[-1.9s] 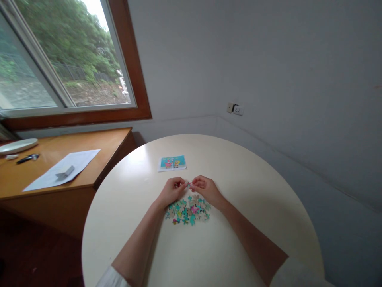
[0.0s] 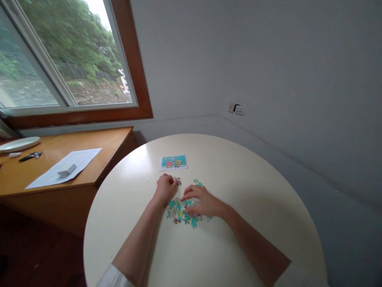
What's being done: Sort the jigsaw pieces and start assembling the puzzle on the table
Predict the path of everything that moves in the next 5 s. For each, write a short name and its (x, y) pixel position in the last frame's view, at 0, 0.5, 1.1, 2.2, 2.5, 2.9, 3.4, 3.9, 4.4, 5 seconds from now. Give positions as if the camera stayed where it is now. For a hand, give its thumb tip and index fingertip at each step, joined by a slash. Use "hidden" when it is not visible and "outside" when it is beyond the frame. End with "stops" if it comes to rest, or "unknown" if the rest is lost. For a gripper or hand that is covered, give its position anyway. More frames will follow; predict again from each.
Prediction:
pink and teal jigsaw piece: hidden (184, 200) (187, 184) (177, 183) stops
pale green jigsaw piece: hidden hidden hidden hidden hidden (180, 200) (181, 201) (185, 190) (201, 179) (197, 183)
left hand: (176, 181)/(174, 186) (175, 179)/(174, 185) (184, 179)/(182, 187) (173, 177)/(172, 184) stops
right hand: (185, 212)/(181, 203) (185, 200)/(184, 203) (189, 185)/(190, 190) (187, 206)/(180, 200) (183, 201)/(178, 200) (181, 204)/(178, 202) (183, 202)/(183, 202) (186, 193)/(189, 194) (203, 181)/(201, 180) (200, 186)/(195, 186)

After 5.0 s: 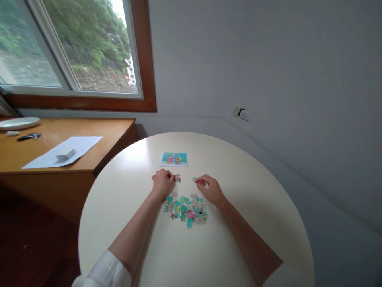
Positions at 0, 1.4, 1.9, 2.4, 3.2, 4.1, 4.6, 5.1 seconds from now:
pale green jigsaw piece: (196, 181) (193, 188) (193, 189) hidden hidden (196, 188) (192, 182) (177, 179)
teal jigsaw piece: hidden hidden hidden (197, 180) (213, 178) stops
left hand: (172, 175)/(171, 180) (171, 174)/(171, 179) (171, 172)/(171, 179) (172, 173)/(171, 178) (171, 172)/(171, 178) (171, 172)/(171, 178) (191, 183)/(190, 186) (177, 173)/(173, 180)
right hand: (199, 184)/(194, 184) (195, 188)/(193, 186) (194, 191)/(193, 189) (198, 183)/(195, 179) (198, 189)/(194, 187) (198, 191)/(195, 189) (191, 186)/(192, 182) (192, 194)/(191, 194)

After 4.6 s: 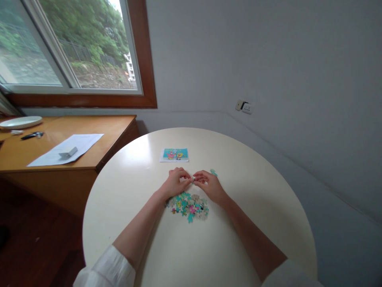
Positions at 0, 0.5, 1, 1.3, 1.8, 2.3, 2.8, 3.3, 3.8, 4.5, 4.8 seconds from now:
pale green jigsaw piece: (193, 179) (178, 176) (173, 174) (173, 174) (173, 174) (172, 175) (172, 175) (172, 175) hidden hidden hidden
teal jigsaw piece with purple patch: hidden hidden hidden (194, 197) (193, 195) (192, 193) (191, 192) (194, 182) (194, 182) (192, 181) (182, 173)
left hand: (192, 180)/(191, 182) (178, 170)/(174, 177) (172, 173)/(166, 179) (172, 174)/(168, 179) (172, 173)/(165, 178) (172, 172)/(166, 178) (171, 172)/(165, 178) (171, 172)/(166, 178) (174, 169)/(170, 175) (189, 181)/(190, 183) (182, 174)/(181, 178)
right hand: (192, 182)/(193, 178) (193, 191)/(192, 191) (195, 199)/(193, 197) (194, 199)/(194, 196) (193, 198)/(195, 196) (192, 195)/(194, 194) (192, 194)/(196, 193) (200, 184)/(197, 187) (198, 183)/(196, 184) (197, 186)/(191, 185) (190, 195)/(188, 192)

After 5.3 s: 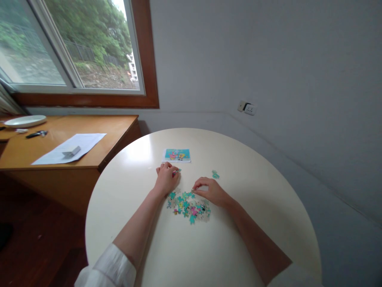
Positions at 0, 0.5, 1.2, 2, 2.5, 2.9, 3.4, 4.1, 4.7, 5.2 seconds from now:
yellow and green jigsaw piece: (193, 191) (194, 184) (195, 183) (177, 170) hidden hidden hidden hidden hidden hidden
teal jigsaw piece: hidden (191, 189) (191, 189) (192, 189) (195, 185) (195, 179) (204, 174) (209, 177) stops
left hand: (177, 171)/(179, 170) (175, 169)/(176, 170) (185, 183)/(196, 181) (173, 171)/(177, 172) (173, 172)/(177, 171) (192, 180)/(193, 179) (183, 172)/(183, 176) (177, 168)/(178, 173) stops
right hand: (194, 190)/(193, 190) (202, 185)/(196, 187) (199, 182)/(196, 182) (193, 189)/(192, 188) (196, 182)/(195, 187) (199, 179)/(197, 182) (207, 174)/(203, 174) (210, 178)/(205, 179) (188, 199)/(186, 195) (187, 199)/(187, 195)

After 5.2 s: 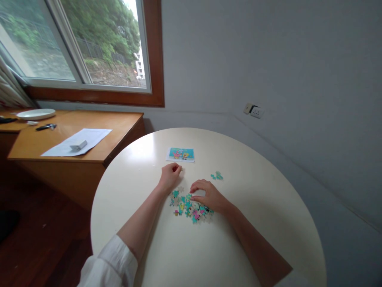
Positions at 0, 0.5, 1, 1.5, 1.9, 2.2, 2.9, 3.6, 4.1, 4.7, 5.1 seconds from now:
light green jigsaw piece: (190, 196) (191, 197) (207, 181) (211, 182) stops
green patterned jigsaw piece: hidden hidden hidden hidden hidden hidden (187, 190) (196, 188) (196, 188) (200, 180) (198, 179)
left hand: (180, 167)/(181, 172) (180, 166)/(180, 172) (180, 166)/(180, 172) (180, 166)/(180, 172) (180, 167)/(180, 172) (180, 167)/(180, 172) (179, 166)/(180, 172) (182, 168)/(182, 173) (180, 166)/(181, 173) (196, 178)/(196, 179) (198, 178)/(197, 179)
right hand: (190, 199)/(190, 195) (192, 198)/(192, 196) (206, 179)/(204, 181) (212, 181)/(212, 180) (213, 182)/(214, 178) (214, 181)/(216, 178) (191, 194)/(185, 190) (197, 188)/(194, 186) (197, 190)/(197, 188) (202, 178)/(201, 183) (200, 179)/(197, 182)

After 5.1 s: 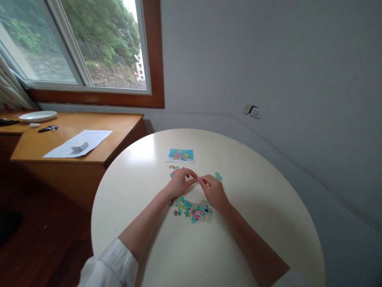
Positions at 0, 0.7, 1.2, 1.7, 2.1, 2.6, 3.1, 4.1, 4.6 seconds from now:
green patterned jigsaw piece: (198, 179) (179, 170) stops
yellow and black jigsaw piece: hidden (181, 189) (192, 189) (201, 182) (199, 180) (190, 177) (178, 173) stops
turquoise jigsaw piece: hidden hidden hidden hidden hidden hidden hidden (189, 203) (194, 186)
left hand: (197, 179)/(197, 180) (176, 173)/(179, 174) (174, 170)/(177, 173) (173, 170)/(177, 172) (190, 175)/(191, 178) (189, 174)/(189, 179) (178, 173)/(176, 177) (176, 169)/(173, 175) (175, 167)/(174, 174)
right hand: (199, 180)/(196, 183) (185, 200)/(176, 191) (193, 192)/(189, 191) (202, 180)/(197, 179) (201, 180)/(199, 176) (197, 181)/(197, 179) (188, 196)/(184, 195) (187, 200)/(189, 202) (193, 187)/(196, 185)

